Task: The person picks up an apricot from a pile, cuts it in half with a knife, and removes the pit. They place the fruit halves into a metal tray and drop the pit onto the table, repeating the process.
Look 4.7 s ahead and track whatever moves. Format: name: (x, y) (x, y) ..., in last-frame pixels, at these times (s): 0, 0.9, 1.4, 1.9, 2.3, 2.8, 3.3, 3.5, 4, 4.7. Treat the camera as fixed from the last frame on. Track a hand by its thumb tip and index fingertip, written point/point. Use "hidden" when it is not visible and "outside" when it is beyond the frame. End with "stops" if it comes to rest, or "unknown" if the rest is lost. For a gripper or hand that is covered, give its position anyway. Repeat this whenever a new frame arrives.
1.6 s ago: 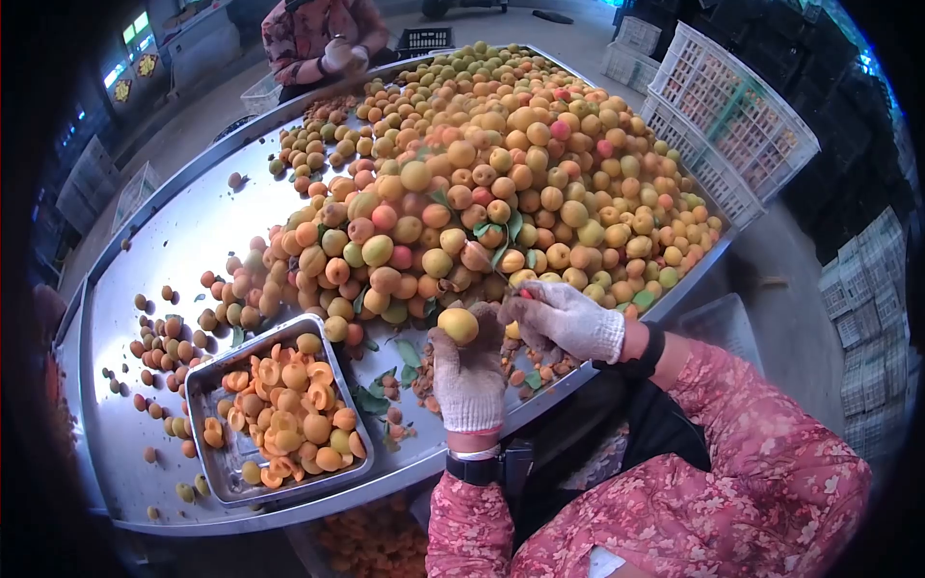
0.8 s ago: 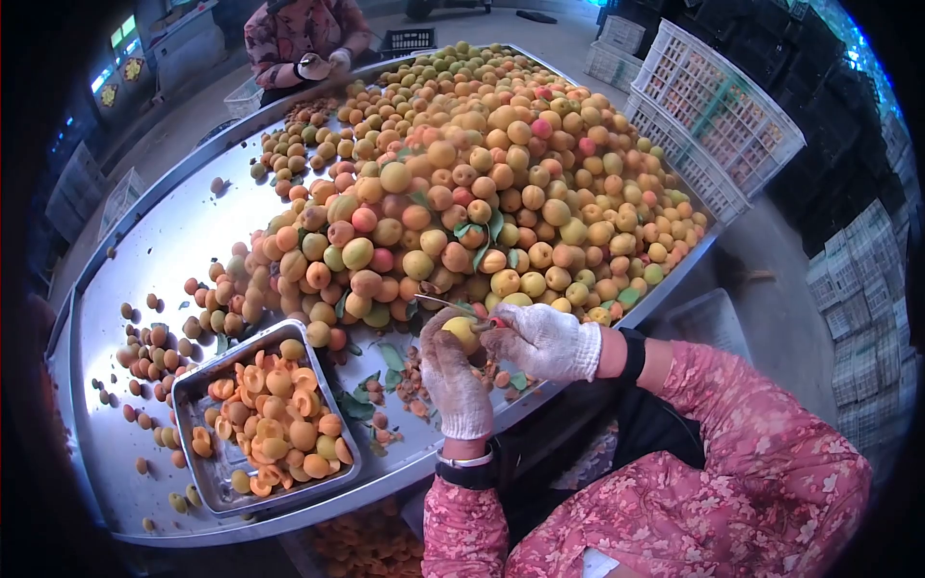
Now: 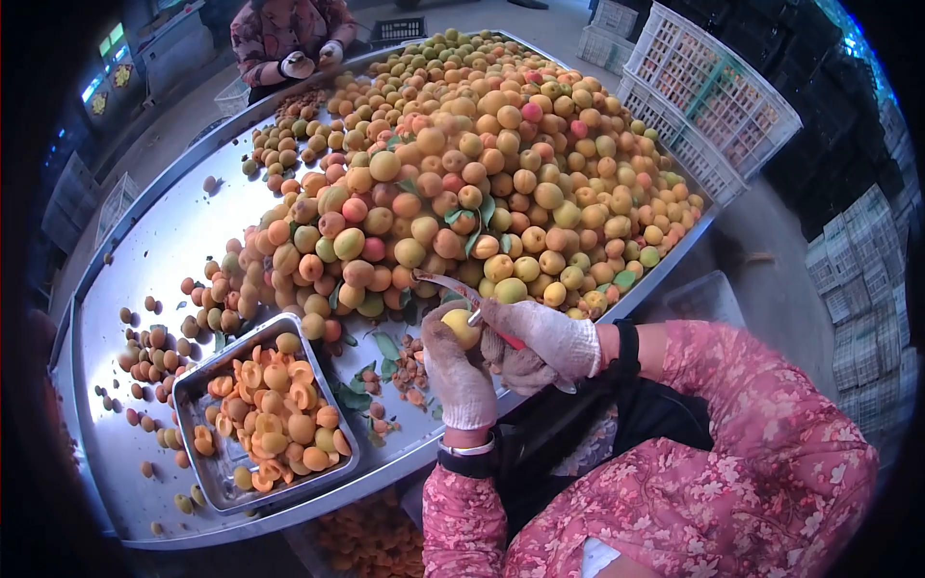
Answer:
red-handled curved knife: (477, 305) (476, 336) (474, 334) (464, 333) (472, 342) (464, 337) stops
yellow apricot: (461, 328) (439, 327) (441, 325) (444, 320) (441, 323) (435, 321) (428, 320) (436, 324) (434, 327) (443, 322)
left hand: (429, 328)/(457, 308) (406, 334)/(433, 303) (423, 325)/(436, 297) (430, 327)/(459, 298) (413, 324)/(441, 294) (406, 327)/(435, 296) (412, 324)/(421, 297) (403, 326)/(437, 300) (398, 328)/(443, 304) (419, 322)/(429, 301)
right hand: (488, 304)/(494, 356) (485, 364)/(486, 355) (481, 359)/(479, 344) (471, 361)/(473, 347) (473, 363)/(476, 347) (468, 361)/(470, 351) (462, 357)/(470, 350) (461, 358)/(473, 347) (465, 359)/(464, 335) (465, 350)/(477, 345)

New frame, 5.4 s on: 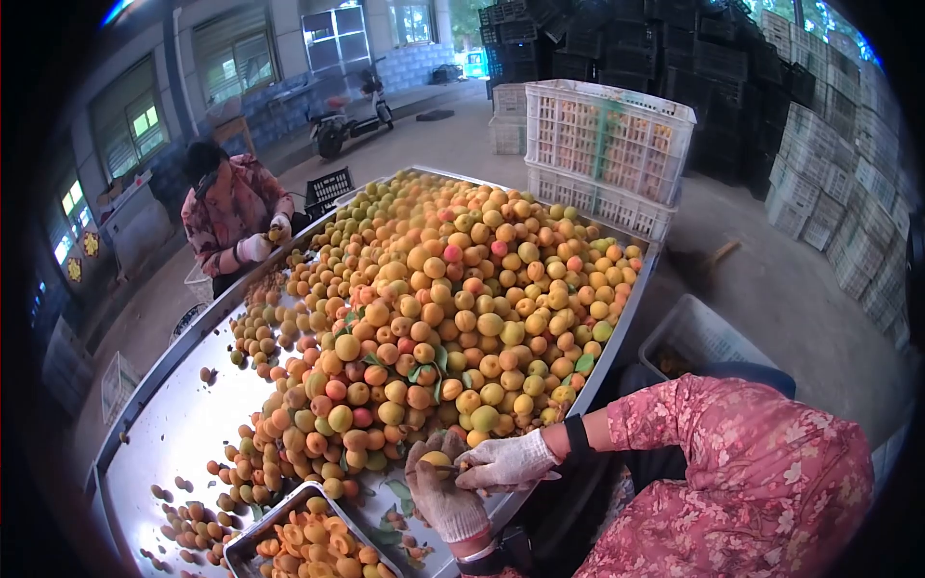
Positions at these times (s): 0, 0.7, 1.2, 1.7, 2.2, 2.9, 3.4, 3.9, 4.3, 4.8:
red-handled curved knife: (454, 468) (449, 453) (446, 430) (451, 409) (449, 446) (412, 366) (425, 374) (444, 354) (442, 370) (437, 367)
yellow apricot: (435, 464) (439, 453) (446, 455) (442, 432) (428, 460) (433, 464) (433, 473) (441, 474) stops
left hand: (418, 466)/(420, 446) (443, 457)/(425, 434) (434, 462)/(423, 436) (458, 454)/(436, 434) (411, 466)/(403, 449) (432, 461)/(412, 447) (447, 464)/(419, 460) (454, 464)/(431, 456) (467, 460)/(440, 446) (468, 457)/(440, 442)
right hand: (461, 485)/(483, 486) (474, 464)/(441, 428) (456, 448)/(457, 449) (451, 424)/(457, 436) (448, 464)/(434, 446) (389, 401)/(383, 383) (399, 408)/(395, 390) (431, 382)/(423, 392) (432, 373)/(436, 387) (426, 376)/(430, 391)

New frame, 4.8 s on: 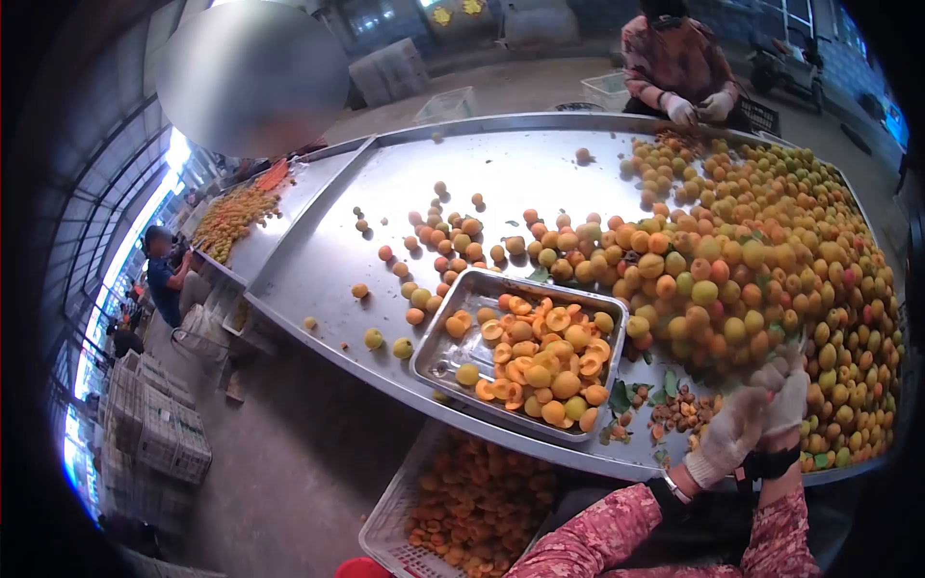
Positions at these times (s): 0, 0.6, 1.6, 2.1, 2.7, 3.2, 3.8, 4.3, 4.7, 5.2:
red-handled curved knife: (811, 343) (818, 336) (731, 373) (721, 337) (786, 306) (764, 331) (773, 365) (772, 376) (763, 391) (766, 388)
yellow apricot: (738, 414) (736, 416) (713, 403) (704, 370) hidden hidden hidden hidden hidden hidden
orange apricot: (761, 343) (761, 343) (761, 343) (761, 343) (761, 343) (760, 342) (751, 382) (756, 398) stops
left hand: (758, 421)/(762, 390) (731, 379)/(744, 379) (687, 370)/(709, 366) (656, 367)/(682, 356) (690, 369)/(690, 359) (704, 373)/(710, 365) (748, 381)/(753, 367) (758, 393)/(761, 381) (750, 400)/(753, 397) (761, 403)/(755, 388)
right hand: (796, 339)/(789, 352) (807, 333)/(800, 341) (720, 391)/(713, 374) (700, 362)/(696, 348) (773, 340)/(777, 324) (755, 355)/(769, 337) (763, 400)/(767, 362) (772, 403)/(766, 375) (757, 413)/(754, 394) (761, 406)/(757, 396)

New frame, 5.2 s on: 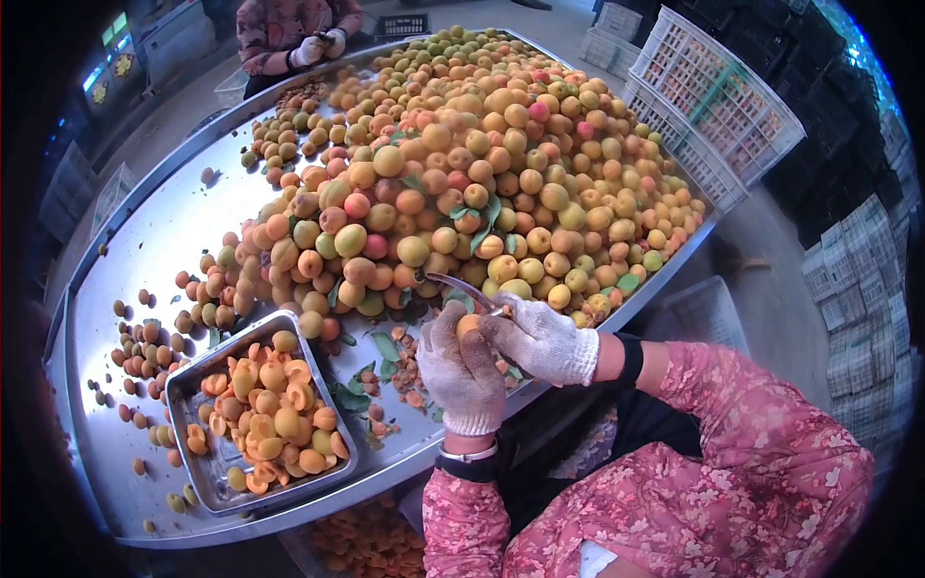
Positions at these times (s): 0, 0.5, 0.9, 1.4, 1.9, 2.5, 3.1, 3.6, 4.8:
red-handled curved knife: (477, 296) (497, 282) (487, 329) (483, 333) (487, 348) (482, 350) (475, 341) (473, 328) (481, 339)
orange apricot: (471, 329) (448, 326) (451, 320) (449, 319) (462, 323) (450, 327) stops
left hand: (475, 326)/(461, 309) (423, 335)/(439, 297) (433, 334)/(428, 297) (444, 324)/(423, 301) (436, 326)/(455, 297) (411, 328)/(458, 301) (422, 327)/(452, 303) (446, 320)/(444, 298) (428, 323)/(458, 302)
right hand: (483, 324)/(476, 308) (498, 315)/(498, 317) (496, 362)/(486, 332) (484, 369)/(481, 337) (475, 367)/(483, 337) (477, 365)/(480, 334) (476, 361)/(479, 329) (480, 357)/(482, 329) (479, 366)/(488, 361)

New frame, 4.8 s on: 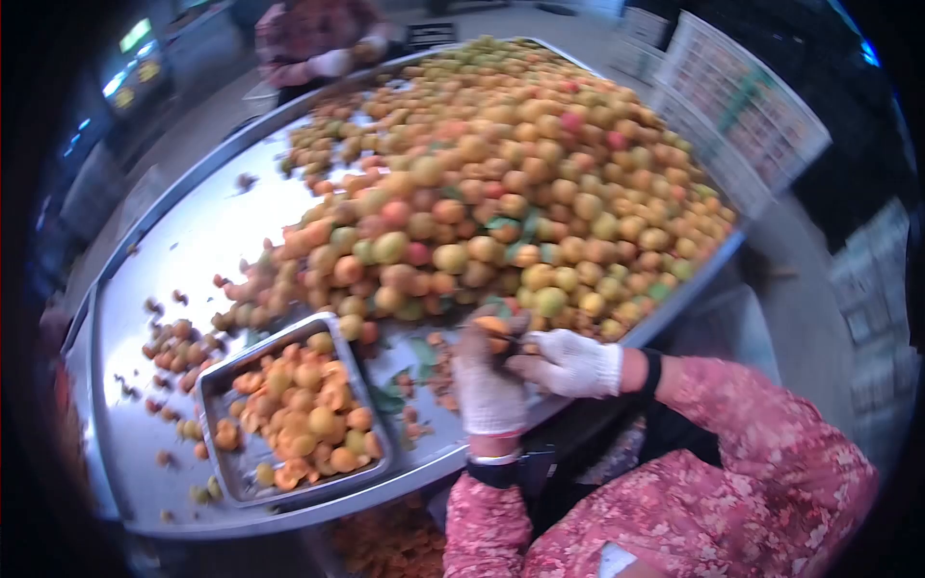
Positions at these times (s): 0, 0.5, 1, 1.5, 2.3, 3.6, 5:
red-handled curved knife: (517, 344) (529, 312) (542, 276) (527, 319) (552, 228) (560, 201) (408, 257)
orange apricot: (491, 331) (493, 328) (514, 312) (490, 332) (496, 335) (499, 346) hidden
yellow-green apricot: (451, 259) (451, 259) (451, 259) (451, 259) (451, 259) (451, 259) (390, 249)
left hand: (468, 328)/(496, 309) (482, 324)/(488, 301) (511, 322)/(505, 291) (464, 330)/(466, 305) (515, 329)/(493, 311) (483, 327)/(492, 306) (394, 351)/(406, 330)
right hand: (514, 370)/(523, 366) (520, 333)/(516, 314) (526, 295)/(515, 302) (518, 343)/(514, 323) (501, 270)/(491, 224) (533, 222)/(523, 220) (403, 285)/(394, 253)

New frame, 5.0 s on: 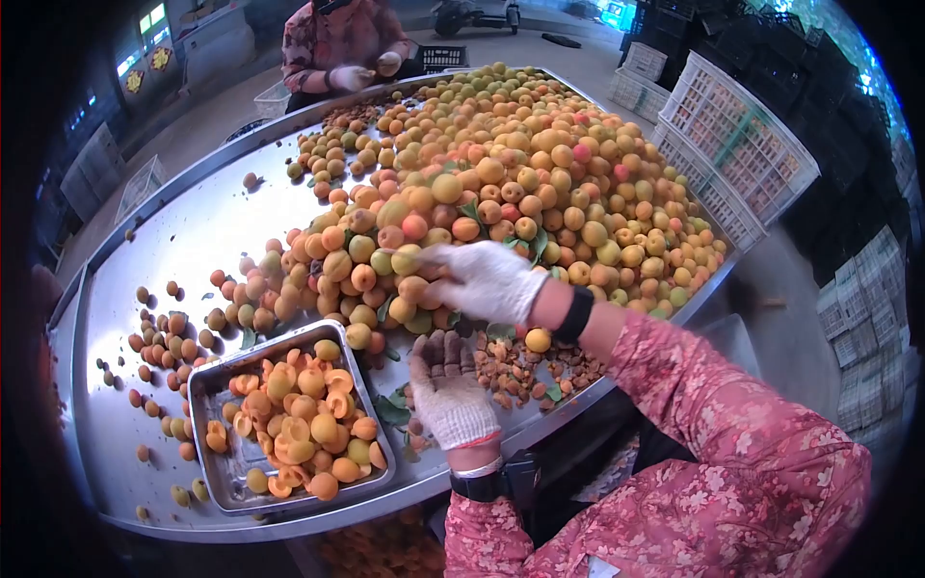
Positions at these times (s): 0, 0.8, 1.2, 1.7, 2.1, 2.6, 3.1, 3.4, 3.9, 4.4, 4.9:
red-handled curved knife: (434, 267) (482, 295) (498, 310) (488, 331) (475, 330) (467, 326) (485, 350) (496, 349) (498, 360) (507, 348) (495, 355)
yellow-green apricot: (408, 260) (472, 327) (470, 348) (477, 347) (483, 348) (478, 341) (470, 359) (465, 354) (462, 355) (475, 340) (474, 342)
left hand: (409, 360)/(422, 340) (460, 329)/(466, 309) (432, 345)/(471, 326) (446, 347)/(473, 325) (455, 349)/(476, 342) (451, 347)/(468, 338) (441, 350)/(466, 335) (419, 360)/(459, 331) (418, 362)/(459, 332) (463, 338)/(473, 319) (444, 345)/(481, 319)
right hand: (427, 294)/(419, 262) (483, 329)/(487, 332) (507, 334)/(485, 311) (497, 363)/(481, 315) (487, 366)/(478, 325) (485, 363)/(471, 327) (501, 353)/(503, 388) (509, 377)/(502, 360) (509, 389)/(512, 364) (515, 376)/(520, 353) (503, 379)/(505, 354)

